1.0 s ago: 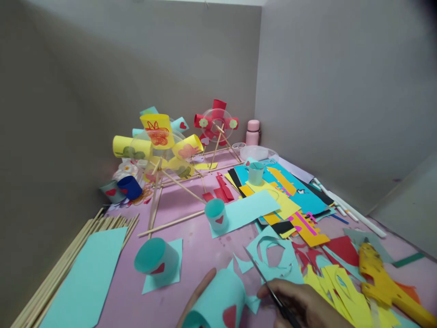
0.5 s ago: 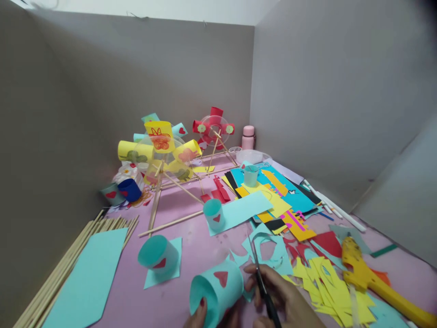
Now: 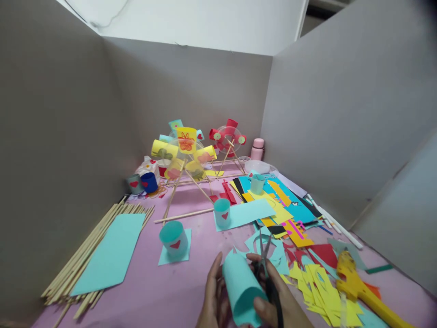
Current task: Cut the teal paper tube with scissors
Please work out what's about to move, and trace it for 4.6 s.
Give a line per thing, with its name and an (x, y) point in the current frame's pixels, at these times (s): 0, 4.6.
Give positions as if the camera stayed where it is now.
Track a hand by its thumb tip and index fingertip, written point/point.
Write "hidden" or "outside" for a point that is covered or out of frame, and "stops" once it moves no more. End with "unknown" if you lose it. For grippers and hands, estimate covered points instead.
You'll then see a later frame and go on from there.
black-handled scissors: (268, 278) (272, 253)
teal paper tube with red heart: (242, 287) (262, 186)
left hand: (239, 316)/(219, 256) (225, 177)/(223, 174)
right hand: (259, 300)/(245, 258) (266, 254)/(255, 249)

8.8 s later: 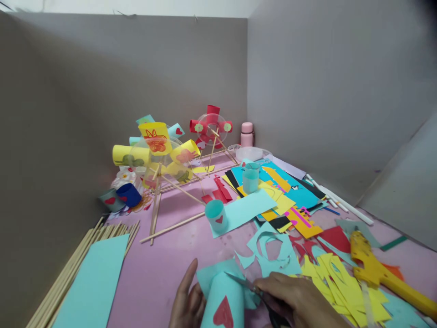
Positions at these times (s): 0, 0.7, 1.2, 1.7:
teal paper tube with red heart and square base: hidden (221, 298) (229, 308) (227, 299)
right hand: outside/(249, 297) (260, 325)/(245, 297) outside/(251, 309) outside/(262, 320)

